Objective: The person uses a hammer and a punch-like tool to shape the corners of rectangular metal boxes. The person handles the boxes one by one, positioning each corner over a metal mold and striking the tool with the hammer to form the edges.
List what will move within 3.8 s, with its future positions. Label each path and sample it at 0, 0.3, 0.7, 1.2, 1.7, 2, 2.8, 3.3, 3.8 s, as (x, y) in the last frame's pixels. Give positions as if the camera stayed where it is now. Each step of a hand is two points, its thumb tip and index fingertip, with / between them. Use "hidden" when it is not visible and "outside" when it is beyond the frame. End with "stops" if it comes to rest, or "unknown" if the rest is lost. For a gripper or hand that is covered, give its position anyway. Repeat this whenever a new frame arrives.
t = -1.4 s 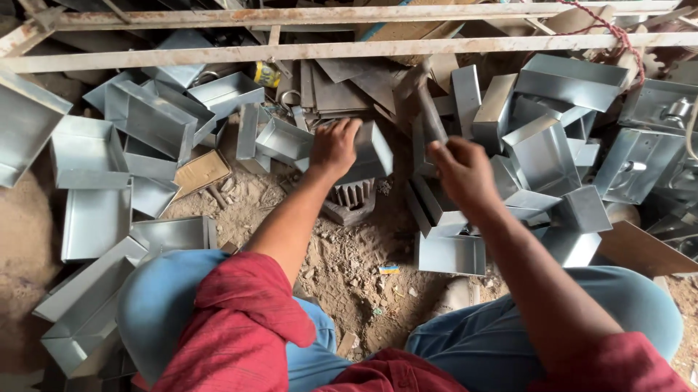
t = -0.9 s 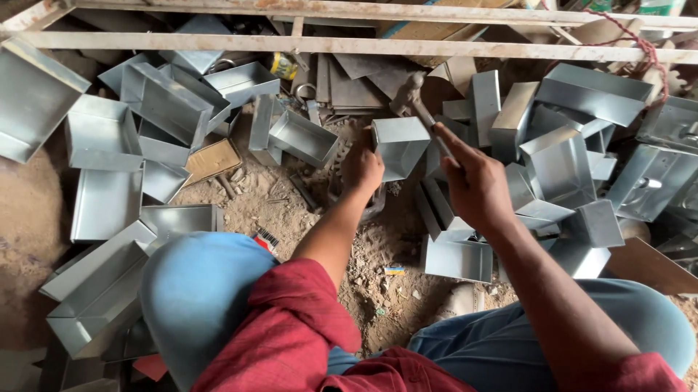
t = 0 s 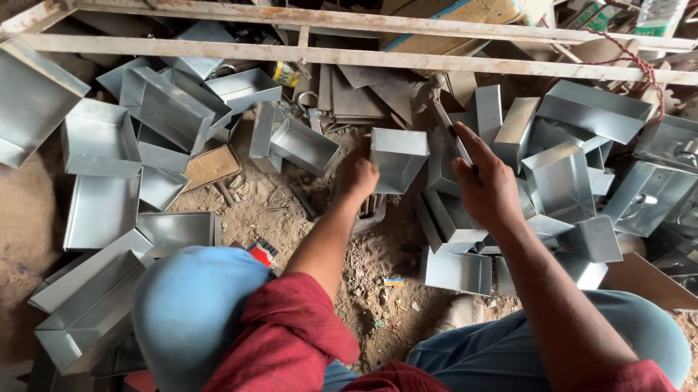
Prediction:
small rectangular metal box: (397, 160) (379, 158) (377, 159) (388, 163) (387, 159) (387, 160) (382, 155) (381, 145) (383, 144)
metal-handled hammer: (448, 127) (451, 127) (436, 145) (429, 185) (398, 260) (397, 271) (400, 295) stops
left hand: (371, 152)/(366, 140) (357, 146)/(354, 123) (356, 148)/(354, 126) (365, 150)/(363, 130) (362, 150)/(360, 141) (363, 150)/(361, 140) (407, 171)/(351, 144) (407, 163)/(351, 134) (405, 163)/(351, 131)
right hand: (457, 165)/(460, 124) (459, 167)/(464, 124) (445, 180)/(445, 151) (428, 203)/(439, 178) (383, 276)/(392, 251) (383, 287)/(387, 260) (389, 218)/(414, 166) (384, 224)/(402, 172) (389, 230)/(403, 178)

